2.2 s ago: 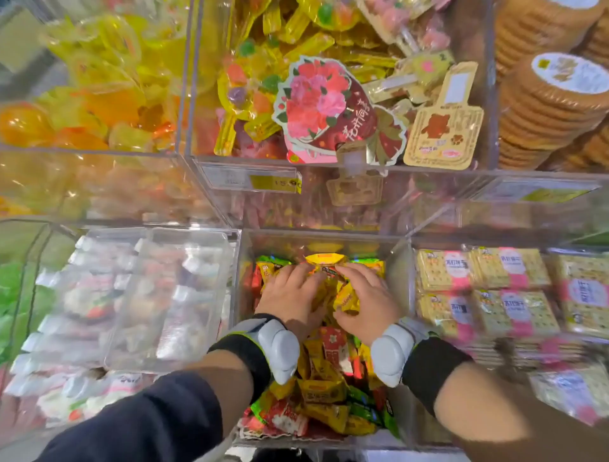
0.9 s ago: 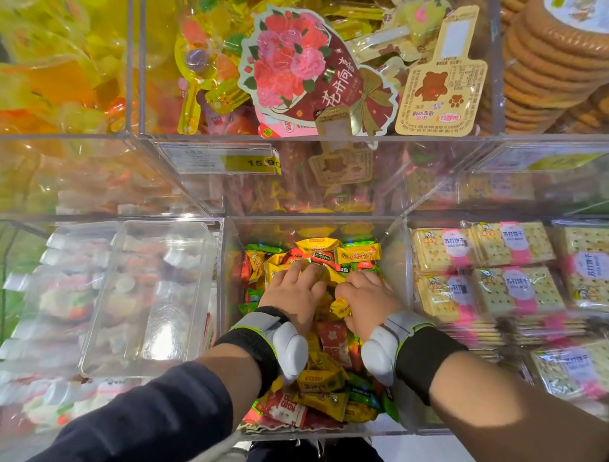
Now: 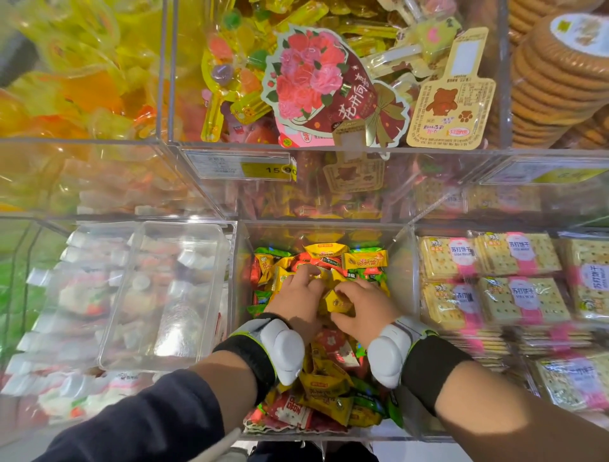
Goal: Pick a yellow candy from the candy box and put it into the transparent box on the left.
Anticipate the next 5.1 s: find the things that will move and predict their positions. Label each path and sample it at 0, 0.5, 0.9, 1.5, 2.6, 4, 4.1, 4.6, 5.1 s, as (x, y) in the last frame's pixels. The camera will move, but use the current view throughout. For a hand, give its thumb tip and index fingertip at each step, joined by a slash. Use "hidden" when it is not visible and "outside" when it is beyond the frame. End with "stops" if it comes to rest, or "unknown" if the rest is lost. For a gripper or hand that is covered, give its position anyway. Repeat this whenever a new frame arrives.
bunch of yellow wrapped candies: (331, 293) (325, 269) (268, 253) (173, 235) (199, 244) (189, 272) stops
left hand: (316, 312)/(323, 283) (316, 283)/(316, 244) (263, 268)/(265, 220) (173, 250)/(160, 198) (183, 264)/(180, 214) (308, 281)/(318, 229) (317, 284)/(328, 234) (337, 309)/(347, 261) (339, 314)/(340, 261)
right hand: (329, 310)/(331, 284) (316, 275)/(318, 246) (254, 257)/(266, 217) (153, 239)/(160, 198) (174, 261)/(185, 201) (327, 271)/(324, 227) (339, 273)/(336, 231) (363, 289)/(361, 249) (351, 307)/(353, 260)

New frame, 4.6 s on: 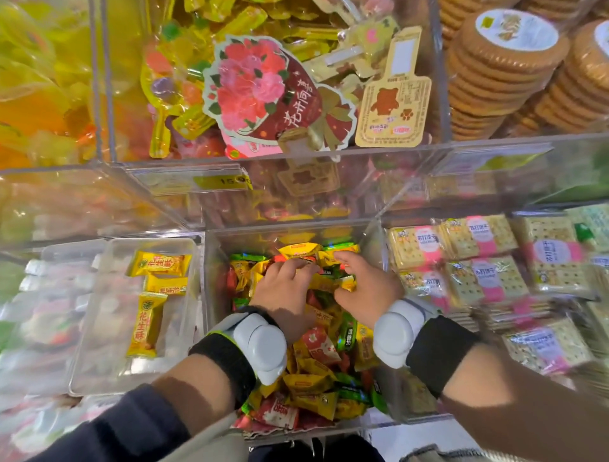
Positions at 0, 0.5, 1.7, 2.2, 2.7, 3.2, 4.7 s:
bunch of yellow wrapped candies: hidden hidden (325, 307) (328, 310) (326, 315) (323, 315) (250, 270)
left hand: (314, 308)/(319, 259) (317, 312)/(313, 260) (326, 320)/(317, 282) (327, 328)/(315, 291) (326, 330)/(311, 300) (329, 334)/(315, 292) (264, 287)/(244, 231)
right hand: (337, 285)/(332, 246) (327, 304)/(326, 257) (325, 329)/(325, 286) (327, 333)/(335, 285) (330, 333)/(330, 300) (324, 331)/(331, 297) (257, 281)/(252, 237)

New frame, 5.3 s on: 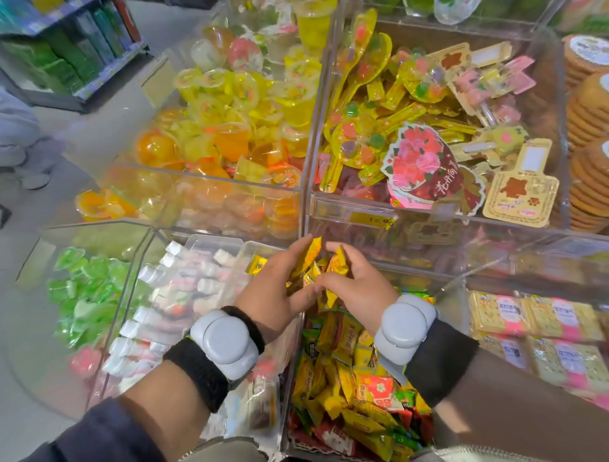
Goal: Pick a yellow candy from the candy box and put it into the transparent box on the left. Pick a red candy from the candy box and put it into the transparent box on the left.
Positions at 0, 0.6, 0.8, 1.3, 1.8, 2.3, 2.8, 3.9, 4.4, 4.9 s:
bunch of yellow wrapped candies: (322, 267) (294, 260) (288, 262) (286, 265) (281, 270) (279, 276) (276, 291) stops
left hand: (321, 281)/(312, 230) (283, 265)/(280, 223) (275, 267)/(277, 226) (277, 276)/(280, 233) (269, 276)/(274, 246) (269, 282)/(280, 247) (274, 283)/(285, 267) (337, 293)/(342, 260) (377, 305)/(381, 270) (397, 335)/(402, 300)
right hand: (315, 279)/(317, 245) (288, 263)/(288, 238) (279, 265)/(279, 244) (273, 275)/(269, 249) (269, 284)/(278, 236) (267, 290)/(275, 235) (281, 291)/(275, 252) (355, 299)/(351, 258) (401, 314)/(400, 274) (427, 338)/(428, 303)

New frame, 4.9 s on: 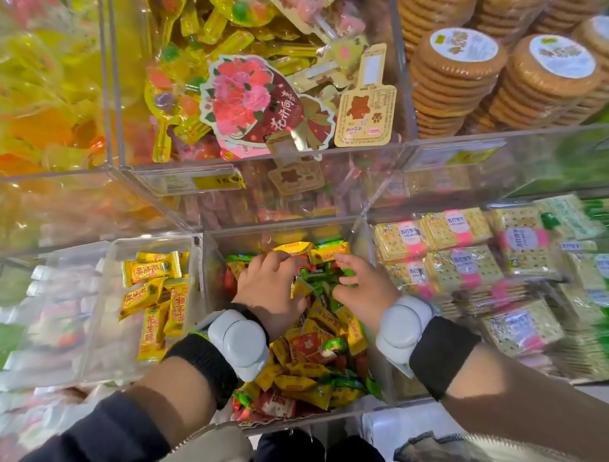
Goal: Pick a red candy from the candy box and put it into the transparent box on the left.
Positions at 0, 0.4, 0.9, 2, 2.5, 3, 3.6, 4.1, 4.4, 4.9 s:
bunch of red, green and yellow candies: hidden (315, 341) (315, 341) (315, 346) (313, 347) (311, 342) (307, 331) (297, 307) (281, 290) (237, 264)
left hand: (304, 290)/(305, 255) (319, 319)/(321, 279) (323, 351)/(316, 297) (312, 354)/(310, 320) (310, 357)/(310, 320) (306, 350)/(309, 325) (300, 331)/(305, 307) (290, 308)/(296, 280) (278, 294)/(279, 259) (236, 258)/(220, 215)
right hand: (334, 284)/(333, 249) (335, 307)/(332, 272) (323, 351)/(322, 306) (323, 357)/(317, 321) (321, 353)/(315, 324) (322, 348)/(317, 320) (313, 331)/(314, 313) (299, 313)/(303, 295) (286, 297)/(291, 276) (241, 267)/(252, 248)

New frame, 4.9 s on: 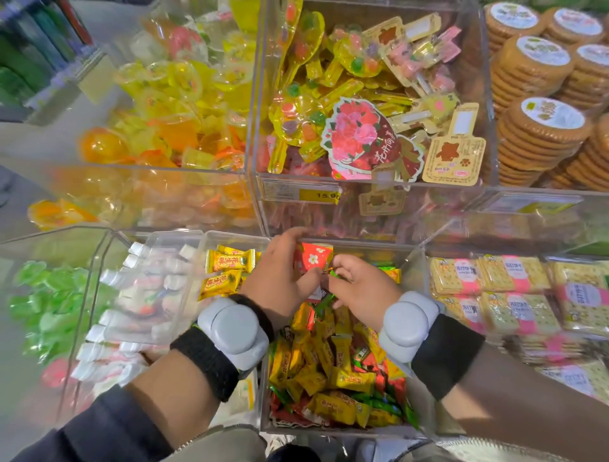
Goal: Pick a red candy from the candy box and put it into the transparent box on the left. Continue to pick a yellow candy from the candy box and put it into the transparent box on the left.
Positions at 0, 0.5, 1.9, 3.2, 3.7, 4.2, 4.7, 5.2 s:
bunch of red, green and yellow candies: (319, 269) (274, 257) (224, 265) (229, 304) stops
left hand: (320, 263)/(311, 224) (285, 251)/(268, 211) (236, 253)/(213, 225) (243, 262)/(240, 247) (280, 270)/(277, 247) (332, 283)/(330, 257) (360, 298)/(358, 268) (359, 319)/(358, 286)
right hand: (318, 273)/(324, 259) (277, 264)/(277, 253) (239, 274)/(240, 252) (248, 276)/(245, 247) (287, 278)/(286, 249) (340, 287)/(339, 258) (378, 294)/(376, 267) (386, 319)/(384, 290)

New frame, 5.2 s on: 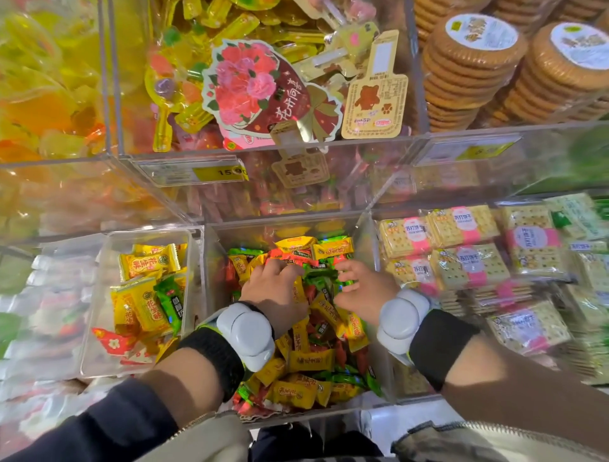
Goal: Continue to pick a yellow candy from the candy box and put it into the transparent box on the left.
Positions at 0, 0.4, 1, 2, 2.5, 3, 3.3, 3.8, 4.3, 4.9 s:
bunch of yellow wrapped candies: hidden hidden (310, 330) (311, 335) (312, 337) (309, 332) (306, 325) (295, 306) (262, 280) (221, 270)
left hand: (307, 299)/(305, 264) (310, 317)/(304, 274) (299, 336)/(293, 286) (308, 352)/(311, 302) (305, 355)/(308, 303) (303, 346)/(305, 298) (296, 334)/(301, 289) (284, 309)/(286, 262) (247, 284)/(251, 234) (209, 268)/(210, 221)
right hand: (335, 295)/(333, 263) (332, 313)/(329, 273) (328, 324)/(328, 283) (322, 345)/(316, 309) (325, 348)/(312, 316) (318, 340)/(307, 309) (310, 329)/(301, 301) (286, 303)/(288, 280) (253, 277)/(255, 258) (212, 258)/(213, 241)

